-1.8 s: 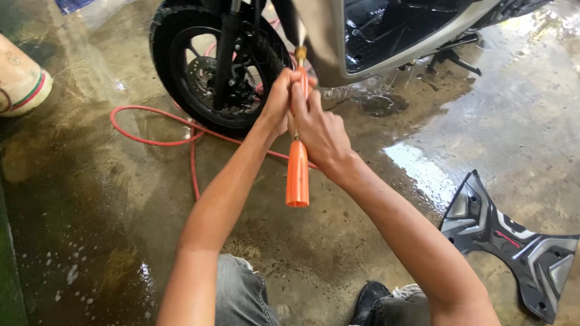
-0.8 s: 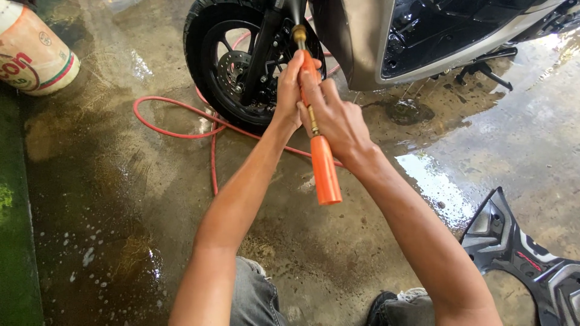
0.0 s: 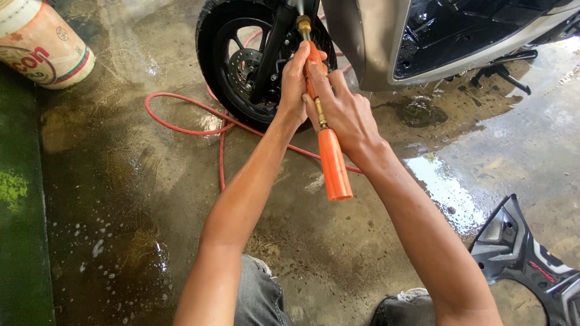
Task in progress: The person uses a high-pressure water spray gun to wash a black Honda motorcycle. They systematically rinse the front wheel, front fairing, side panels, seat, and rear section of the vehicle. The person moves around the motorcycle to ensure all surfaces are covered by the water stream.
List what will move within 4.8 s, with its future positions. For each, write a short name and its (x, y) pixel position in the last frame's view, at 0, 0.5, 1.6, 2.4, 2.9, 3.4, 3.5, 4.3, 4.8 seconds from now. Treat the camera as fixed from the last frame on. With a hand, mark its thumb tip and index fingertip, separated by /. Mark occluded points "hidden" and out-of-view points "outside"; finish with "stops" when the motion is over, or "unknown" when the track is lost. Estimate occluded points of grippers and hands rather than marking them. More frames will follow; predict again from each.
orange spray gun with brass nozzle: (323, 122) (327, 129) (375, 119) (381, 115) (474, 78) hidden hidden hidden outside
left hand: (300, 45)/(323, 58) (343, 84)/(352, 81) (356, 54)/(360, 72) (344, 46)/(353, 65) (374, 12)/(385, 50) outside unknown
right hand: (309, 97)/(312, 60) (324, 109)/(337, 90) (348, 100)/(356, 66) (349, 75)/(352, 47) outside unknown

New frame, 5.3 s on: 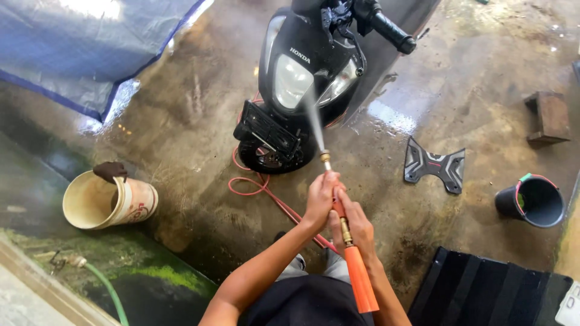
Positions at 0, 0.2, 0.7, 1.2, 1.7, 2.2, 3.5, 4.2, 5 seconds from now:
orange spray gun with brass nozzle: (347, 235) (343, 236) (375, 197) (395, 195) (445, 184) outside (442, 134) (448, 132) (421, 142)
long red water hose: (283, 205) (283, 205) (283, 205) (283, 205) (330, 200) (454, 175) (379, 151) (396, 160) (367, 161)
left hand: (333, 174)/(341, 177) (339, 175)/(345, 184) (385, 147)/(384, 162) (400, 146)/(399, 160) (437, 144)/(435, 154) (546, 82)/(543, 94) (433, 107)/(432, 114) (426, 112)/(432, 120) (408, 117)/(411, 126)
right hand: (328, 214)/(336, 189) (327, 212)/(337, 191) (367, 175)/(381, 160) (386, 173)/(399, 160) (436, 166)/(443, 153) (575, 98)/(570, 85) (441, 116)/(443, 104) (451, 112)/(450, 100) (417, 131)/(417, 117)

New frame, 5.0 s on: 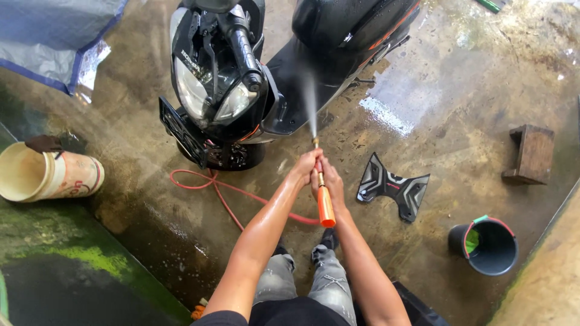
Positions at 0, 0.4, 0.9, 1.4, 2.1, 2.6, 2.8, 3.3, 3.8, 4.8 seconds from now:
orange spray gun with brass nozzle: (322, 182) (312, 186) (323, 197) (341, 182) (354, 164) (350, 155) (347, 150) (345, 150) (349, 150) (363, 154)
long red water hose: (252, 196) (252, 196) (252, 196) (274, 185) (286, 169) (288, 168) (285, 171) (288, 178) stops
left hand: (321, 148)/(320, 161) (316, 148)/(313, 159) (325, 162)/(325, 172) (338, 149)/(338, 160) (355, 139)/(356, 143) (353, 131)/(351, 139) (348, 128)/(347, 138) (342, 131)/(343, 139) (350, 132)/(352, 137) (371, 134)/(370, 137)
right hand: (312, 171)/(317, 155) (302, 174)/(311, 157) (314, 185)/(321, 168) (334, 172)/(338, 156) (347, 156)/(351, 145) (343, 145)/(348, 136) (341, 143)/(346, 133) (337, 145)/(340, 137) (343, 147)/(348, 138) (360, 146)/(367, 139)

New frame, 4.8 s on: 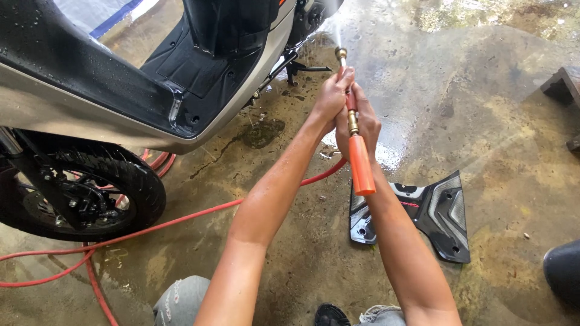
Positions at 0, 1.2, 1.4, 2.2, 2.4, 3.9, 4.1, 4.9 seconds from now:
orange spray gun with brass nozzle: (353, 127) (363, 122) (366, 122) (342, 101) (308, 109) (393, 27) (397, 12) (414, 16)
long red water hose: (195, 215) (195, 215) (195, 215) (226, 220) (209, 252) (325, 60) (332, 44) (369, 62)
left hand: (356, 69)/(355, 82) (365, 60)/(368, 75) (367, 64)/(371, 79) (255, 213)/(248, 225) (260, 245)/(278, 237) outside/(380, 0) outside outside
right hand: (338, 105)/(350, 83) (345, 98)/(360, 75) (351, 99)/(366, 79) (327, 85)/(331, 62) (295, 97)/(298, 68) (375, 8)/outside outside outside

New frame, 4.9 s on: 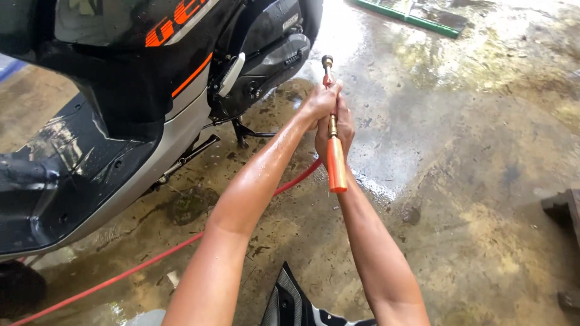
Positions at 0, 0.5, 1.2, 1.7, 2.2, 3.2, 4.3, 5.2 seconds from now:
orange spray gun with brass nozzle: (333, 128) (332, 130) (337, 129) (333, 130) (343, 129) (297, 176) (207, 257) hidden
long red water hose: (186, 243) (209, 249) (209, 249) (209, 249) (209, 249) outside outside hidden
left hand: (342, 86)/(342, 97) (344, 78)/(332, 87) (346, 86)/(341, 98) (334, 78)/(330, 87) (347, 85)/(348, 95) (268, 136)/(288, 144) (189, 202)/(211, 214) unknown
right hand: (320, 110)/(334, 91) (321, 113)/(332, 91) (329, 114)/(344, 97) (321, 113)/(335, 92) (334, 111)/(344, 97) (265, 175)/(259, 155) (139, 276)/(127, 237) unknown

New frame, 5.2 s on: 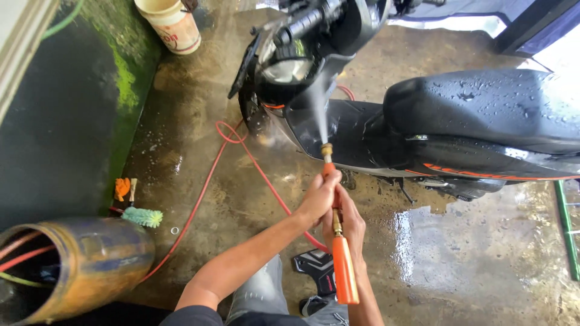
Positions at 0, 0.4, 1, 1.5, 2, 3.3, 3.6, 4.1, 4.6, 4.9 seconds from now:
orange spray gun with brass nozzle: (337, 225) (300, 233) (278, 162) (188, 114) (165, 0) outside outside outside outside outside
long red water hose: (270, 187) (223, 176) (164, 165) (67, 121) outside outside outside outside outside outside
left hand: (348, 172)/(339, 177) (304, 181)/(309, 186) (296, 108)/(306, 118) (218, 72)/(213, 87) outside outside outside outside outside outside
right hand: (325, 209)/(333, 185) (286, 215)/(300, 187) (261, 137)/(279, 121) (159, 82)/(184, 70) outside outside outside outside outside outside

